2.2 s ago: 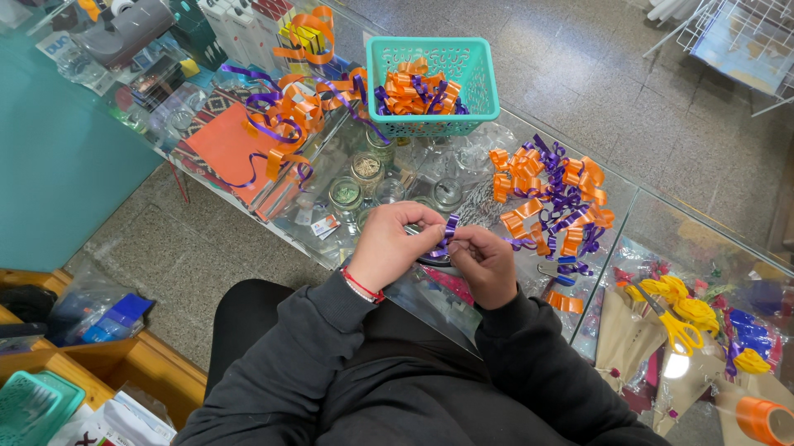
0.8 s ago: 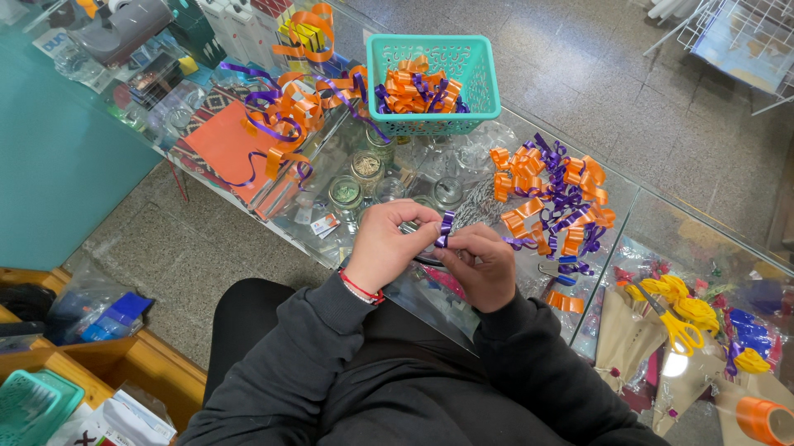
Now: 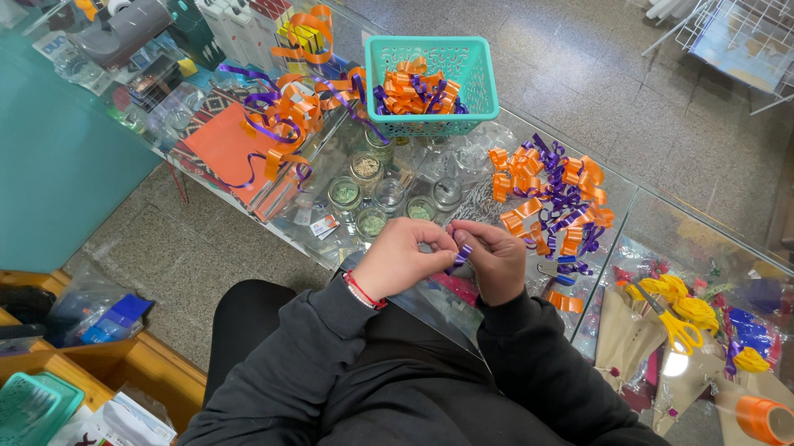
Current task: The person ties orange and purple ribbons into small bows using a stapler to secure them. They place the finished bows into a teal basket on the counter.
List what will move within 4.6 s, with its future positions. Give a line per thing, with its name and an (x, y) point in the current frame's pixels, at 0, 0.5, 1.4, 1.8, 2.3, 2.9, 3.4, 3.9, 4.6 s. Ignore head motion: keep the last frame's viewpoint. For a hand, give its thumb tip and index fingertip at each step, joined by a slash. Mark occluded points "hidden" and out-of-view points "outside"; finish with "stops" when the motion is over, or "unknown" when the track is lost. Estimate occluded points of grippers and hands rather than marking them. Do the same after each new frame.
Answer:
purple ribbon: (462, 254) (445, 229) (445, 232) (446, 230) (451, 232) (455, 231) (457, 233) (453, 238) (452, 241)
left hand: (455, 254)/(458, 254) (441, 230)/(443, 227) (442, 231)/(441, 229) (443, 231)/(439, 230) (446, 234)/(445, 232) (445, 236)/(449, 230) (444, 235)/(448, 230) (447, 238)/(450, 234) (450, 240)/(456, 233)
right hand: (460, 228)/(459, 217) (449, 246)/(463, 206) (450, 248)/(466, 235) (454, 236)/(453, 231) (457, 237)/(456, 234) (457, 234)/(458, 231) (461, 234)/(461, 234) (457, 237)/(467, 232) (463, 232)/(457, 224)

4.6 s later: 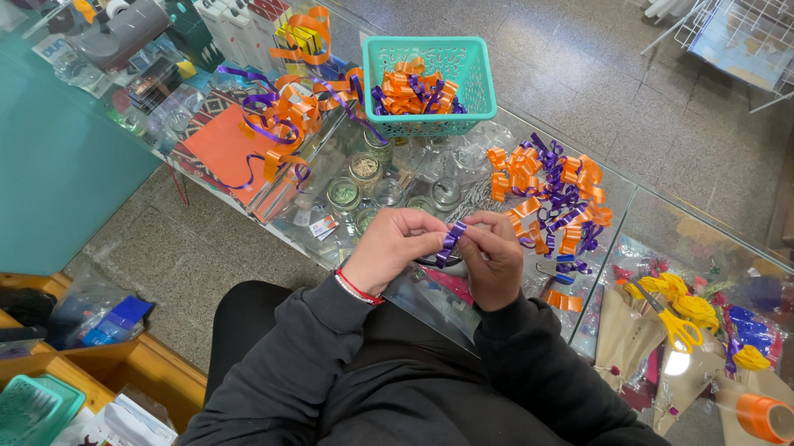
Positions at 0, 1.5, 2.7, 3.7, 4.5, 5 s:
purple ribbon: (450, 240) (453, 232) (454, 256) (456, 260) (450, 231) (454, 234)
left hand: (448, 239)/(454, 232) (451, 231)/(450, 227) (450, 248)/(454, 245) (453, 255)/(458, 253) (445, 229)/(448, 223) (451, 233)/(454, 227)

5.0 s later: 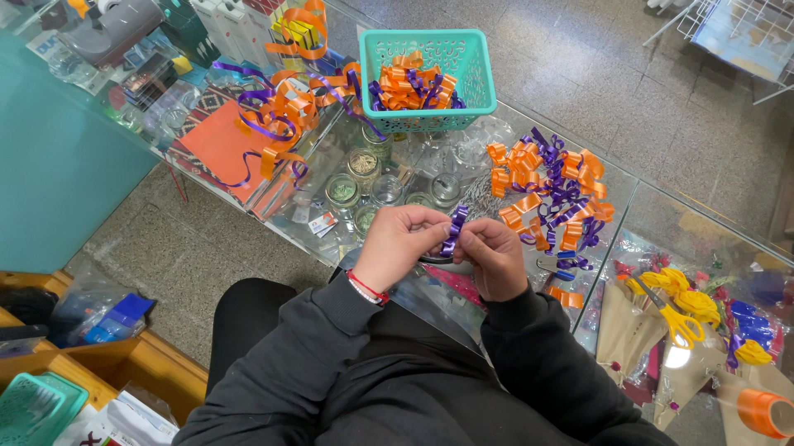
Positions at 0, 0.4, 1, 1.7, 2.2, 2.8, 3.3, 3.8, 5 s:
purple ribbon: (454, 230) (454, 235) (445, 242) (411, 225) (402, 225) (394, 223) (392, 236) (396, 232) (414, 84)
black and silver stapler: (435, 258) (435, 258) (435, 258) (433, 248) (437, 238) (430, 248) (425, 255) (429, 253) (419, 245)
left hand: (450, 230)/(453, 223) (453, 237)/(455, 226) (438, 242)/(439, 239) (410, 219)/(415, 215) (404, 218)/(407, 215) (386, 220)/(391, 211) (388, 235)/(394, 230) (390, 230)/(399, 223) (401, 82)/(404, 73)
right hand: (462, 232)/(458, 232) (455, 237)/(455, 236) (449, 244)/(455, 240) (421, 262)/(429, 228) (428, 258)/(443, 224) (425, 267)/(428, 242) (421, 275)/(424, 251) (426, 272)/(431, 245) (415, 265)/(430, 232)

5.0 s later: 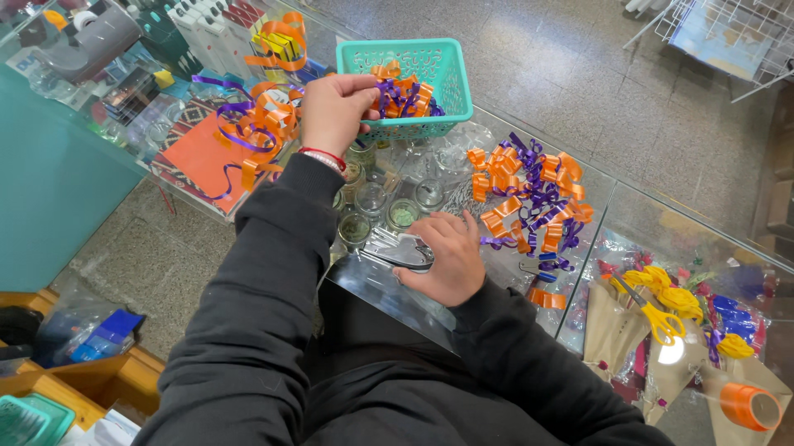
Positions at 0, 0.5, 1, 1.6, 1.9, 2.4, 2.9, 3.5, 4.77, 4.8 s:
black and silver stapler: (399, 253) (393, 269) stops
purple ribbon: (327, 124) (327, 124) (327, 124) (319, 131) (320, 135) (345, 152) (312, 141) (397, 178) (428, 223) (428, 222)
left hand: (375, 93)/(378, 84) (350, 177)/(355, 175) (347, 175)/(363, 158) (343, 181)/(352, 151) (347, 171)/(346, 169) (360, 184)/(359, 183) (346, 180)/(351, 174) (372, 213)/(393, 210) (411, 244)/(414, 245) (412, 243)/(415, 245)
right hand: (396, 273)/(410, 240) (399, 273)/(405, 236) (400, 273)/(405, 235) (399, 272)/(404, 232) (399, 273)/(403, 232) (398, 273)/(403, 232) (398, 273)/(403, 232) (400, 255)/(401, 223) (431, 231)/(442, 205) (429, 232)/(440, 206)

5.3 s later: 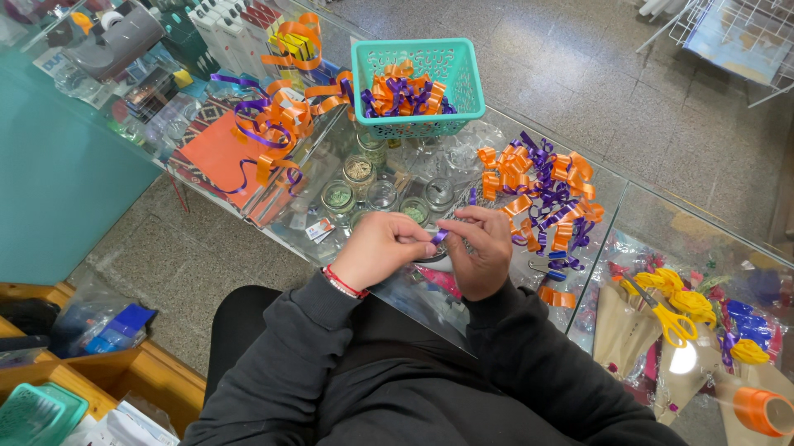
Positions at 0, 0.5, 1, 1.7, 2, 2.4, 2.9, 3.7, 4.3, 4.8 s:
left hand: (429, 250)/(434, 244) (430, 253)/(435, 245) (445, 237)/(449, 225) (444, 236)/(452, 228) (435, 240)/(444, 239) (433, 242)/(449, 237) (429, 228)/(438, 221) (428, 226)/(431, 223) (439, 236)/(448, 237) (429, 229)/(433, 230)
right hand: (449, 224)/(441, 219) (449, 223)/(446, 219) (442, 232)/(443, 237) (455, 232)/(445, 242) (461, 231)/(445, 243) (455, 231)/(444, 241) (448, 227)/(444, 246) (456, 224)/(443, 229) (455, 219)/(447, 242) (445, 226)/(446, 233)

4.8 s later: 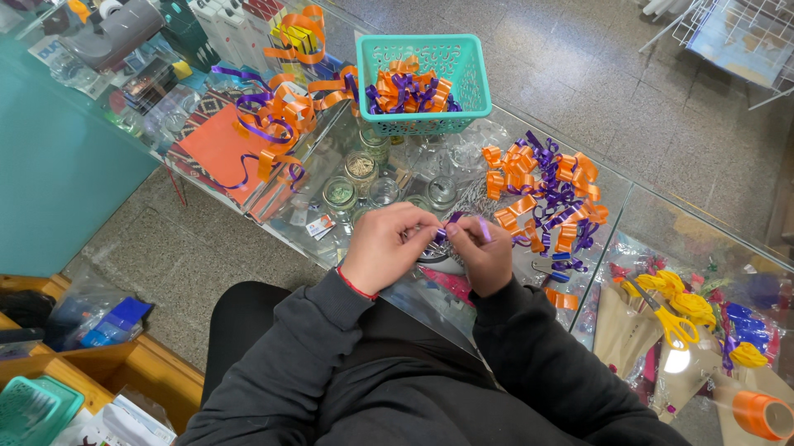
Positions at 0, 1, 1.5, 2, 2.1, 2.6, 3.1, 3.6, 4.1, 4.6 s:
purple ribbon: (452, 227) (437, 241) (436, 238) (435, 235) (436, 235) (443, 245) (435, 234) (440, 238) stops
left hand: (434, 228)/(438, 228) (432, 235)/(434, 230) (429, 237)/(430, 232) (427, 235)/(427, 232) (428, 239)/(429, 236) (439, 247)/(444, 242) (429, 233)/(430, 229) (438, 236)/(439, 229) stops
right hand: (449, 225)/(449, 231) (445, 234)/(445, 257) (436, 233)/(438, 236) (447, 232)/(443, 233) (448, 232)/(436, 227) (453, 228)/(441, 220) (441, 229)/(442, 226) stops

